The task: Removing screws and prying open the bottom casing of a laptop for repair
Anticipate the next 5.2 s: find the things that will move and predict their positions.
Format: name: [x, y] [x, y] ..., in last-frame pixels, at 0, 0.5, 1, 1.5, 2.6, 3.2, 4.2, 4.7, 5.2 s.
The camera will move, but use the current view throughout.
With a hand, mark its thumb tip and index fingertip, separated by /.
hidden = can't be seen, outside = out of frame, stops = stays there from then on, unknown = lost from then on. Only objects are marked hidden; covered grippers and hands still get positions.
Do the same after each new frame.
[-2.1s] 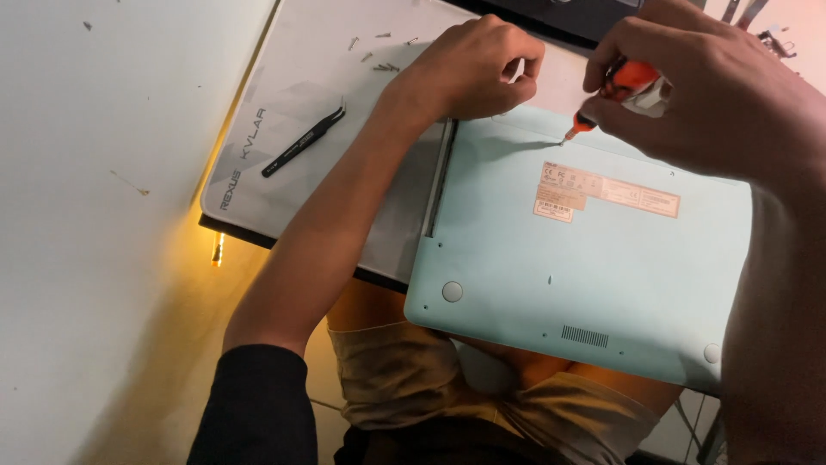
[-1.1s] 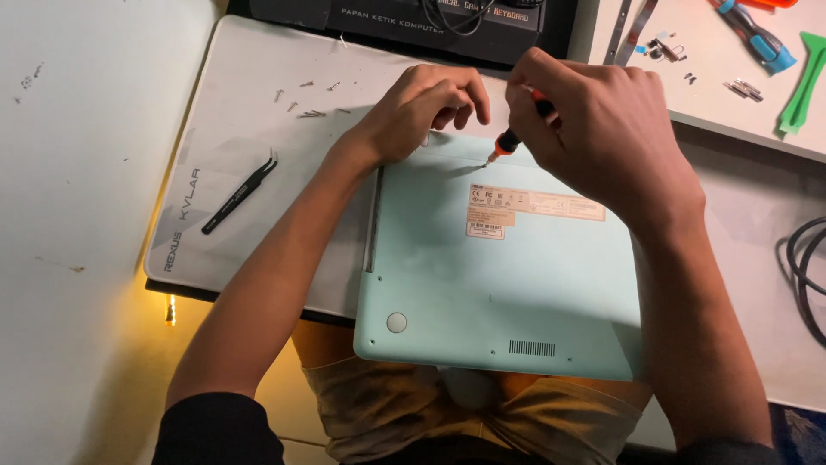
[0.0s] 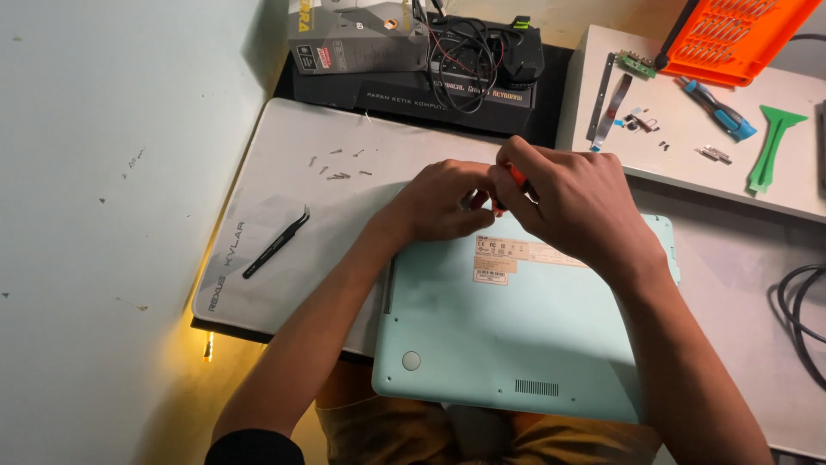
orange and black screwdriver: [514, 181] [522, 181] [512, 191] [514, 191] [535, 157] [535, 145] [505, 174] [503, 171] [510, 171]
small silver screw: hidden [498, 224] [492, 223] [487, 223] [480, 186] hidden hidden hidden hidden
left hand: [488, 222]/[491, 209] [481, 214]/[488, 207] [488, 215]/[493, 214] [486, 216]/[485, 215] [475, 195]/[475, 191] [316, 159]/[321, 158] unknown
right hand: [502, 171]/[517, 170] [510, 181]/[515, 165] [480, 183]/[520, 176] [508, 198]/[508, 169] [521, 129]/[543, 134] [520, 114]/[551, 122] [512, 182]/[525, 161] [510, 174]/[520, 160] [514, 171]/[523, 157]

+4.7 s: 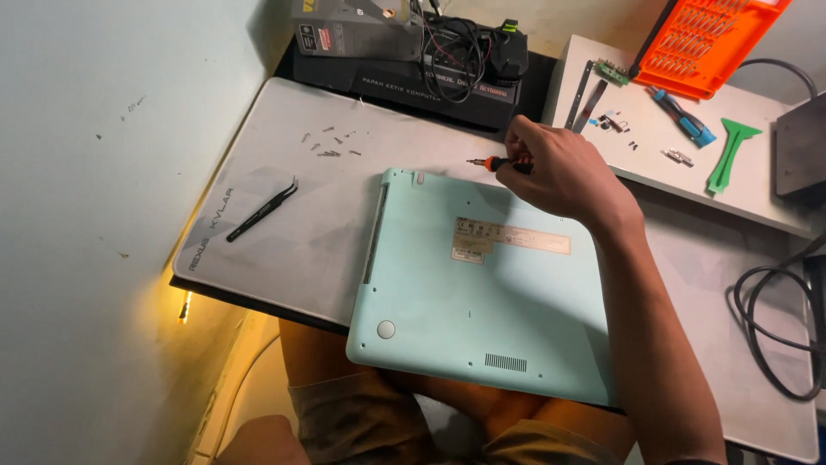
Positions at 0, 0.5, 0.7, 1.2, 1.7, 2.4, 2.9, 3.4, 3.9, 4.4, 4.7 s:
mint green ASUS laptop: [490, 284] [490, 284] [490, 284] [490, 284] [490, 284] [490, 284] [490, 284] [490, 284] [490, 284] [520, 303] [500, 291]
orange and black screwdriver: [506, 164] [510, 162] [513, 154] [504, 149] [491, 162] [632, 187] [628, 235] [542, 209] [463, 173] stops
black curved tweezers: [263, 212] [263, 212] [263, 212] [263, 212] [267, 213] [522, 182] [415, 156] [330, 184] [333, 173] stops
right hand: [510, 173]/[519, 161] [514, 169]/[522, 158] [512, 166]/[523, 150] [504, 159]/[512, 149] [490, 172]/[503, 160] [642, 191]/[637, 195] [634, 241]/[629, 227] [545, 219]/[536, 187] [469, 179]/[455, 159] [626, 295]/[632, 245] [640, 307]/[653, 259]

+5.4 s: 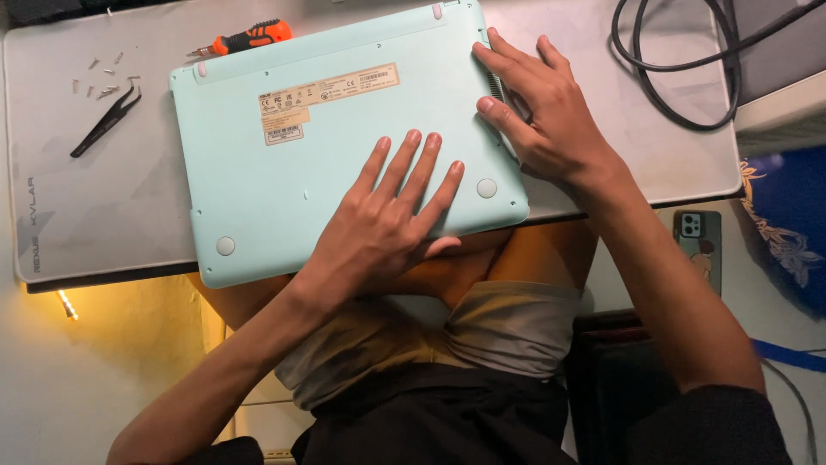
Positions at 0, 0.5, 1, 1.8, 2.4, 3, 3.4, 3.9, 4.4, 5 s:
mint green ASUS laptop: [346, 139] [348, 135] [359, 132] [344, 143] [315, 169] [312, 175] [315, 174] [316, 172] [323, 180] [320, 167]
left hand: [462, 238]/[459, 160] [457, 231]/[462, 165] [435, 132]/[428, 51] [452, 24]/[429, 21] [435, 69]/[415, 64] [412, 53]/[415, 63] [413, 55]/[417, 61] [413, 62]/[419, 62] stops
right hand: [487, 108]/[477, 50] [508, 141]/[474, 70] [530, 149]/[507, 18] [528, 127]/[494, 90] [511, 145]/[476, 106] [461, 91]/[479, 100] [460, 106]/[472, 111] [470, 100]/[461, 81] [478, 88]/[447, 79] [469, 109]/[443, 80]

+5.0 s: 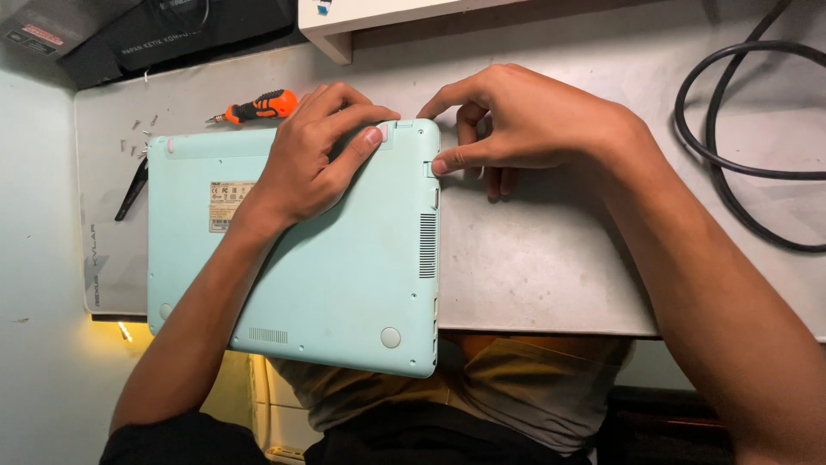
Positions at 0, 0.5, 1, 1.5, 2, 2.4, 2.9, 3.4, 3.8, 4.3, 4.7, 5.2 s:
mint green ASUS laptop: [292, 243] [289, 245] [282, 247] [288, 251] [290, 239] [301, 243] stops
green plastic pry tool: outside outside outside outside [476, 173] [471, 196] [473, 192] [471, 195] stops
left hand: [375, 133]/[393, 123] [375, 126]/[393, 118] [375, 130]/[391, 121] [400, 146]/[394, 118] [426, 139]/[393, 110] [420, 135]/[393, 119] [417, 139]/[394, 123] [413, 132]/[397, 125] [413, 128]/[398, 130] stops
right hand: [443, 182]/[423, 135] [433, 173]/[432, 133] [434, 167]/[433, 124] outside [527, 150]/[524, 145] [490, 176]/[493, 165] [478, 182]/[488, 169] [475, 186]/[489, 177] [470, 181]/[487, 182] [466, 182]/[488, 180] [470, 182]/[490, 179] [473, 194]/[487, 177]

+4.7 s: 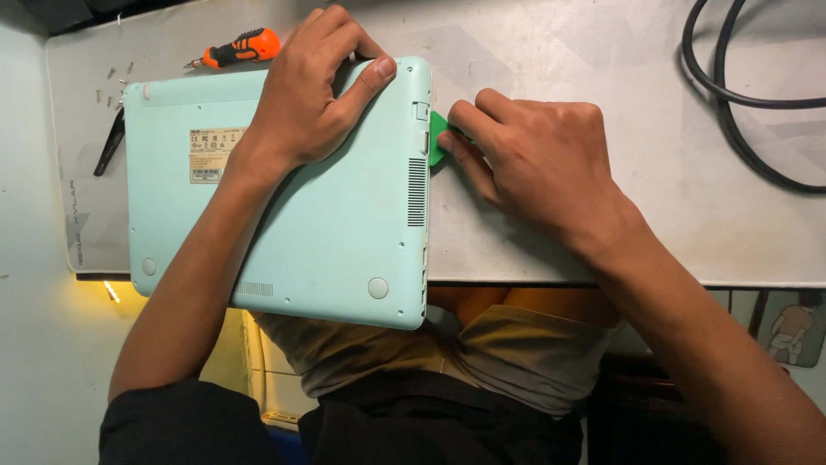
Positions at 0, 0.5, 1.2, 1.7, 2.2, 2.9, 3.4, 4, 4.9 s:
mint green ASUS laptop: [277, 191] [273, 194] [277, 191] [269, 197] [243, 212] [222, 222] [249, 207] [206, 209] [301, 191]
green plastic pry tool: [440, 136] [445, 139] [442, 138] [528, 43] outside stops
left hand: [389, 62]/[374, 67] [384, 62]/[368, 67] [389, 62]/[377, 66] [317, 274]/[302, 185] [191, 303]/[128, 259] [226, 308]/[136, 274] [259, 304]/[169, 270] [250, 297]/[135, 262] [263, 312]/[300, 272]
right hand: [449, 128]/[471, 125] [453, 142]/[468, 124] [454, 139]/[471, 127] [533, 67]/[531, 34] [342, 319]/[298, 218] [326, 333]/[285, 238] [355, 294]/[285, 210] [266, 211]/[269, 121] [268, 124]/[298, 46]

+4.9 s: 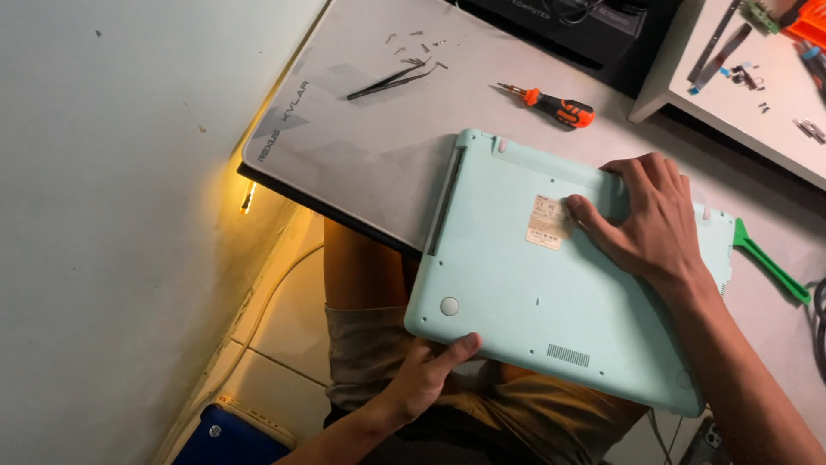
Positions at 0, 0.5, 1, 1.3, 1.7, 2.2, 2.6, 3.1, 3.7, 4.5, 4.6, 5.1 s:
mint green ASUS laptop: [570, 269] [575, 255] [578, 243] [571, 252] [757, 248] [644, 275] [585, 250] [597, 272] [593, 265] [601, 266] [600, 258] [594, 268]
left hand: [471, 339]/[478, 311] [424, 315]/[460, 297] [437, 363]/[474, 303] outside/[491, 319] outside/[747, 389] [696, 408]/outside [485, 327]/[561, 271] [454, 316]/[439, 240] [467, 322]/[415, 231] [466, 314]/[438, 239] [465, 312]/[438, 240] [460, 312]/[447, 238]
right hand: [571, 204]/[612, 170] [581, 177]/[618, 164] [615, 144]/[638, 144] [622, 173]/[628, 156] outside/[823, 126] outside/[795, 223] [754, 258]/[718, 265] [655, 317]/[731, 297] [508, 344]/[539, 278] [644, 288]/[645, 246] unknown

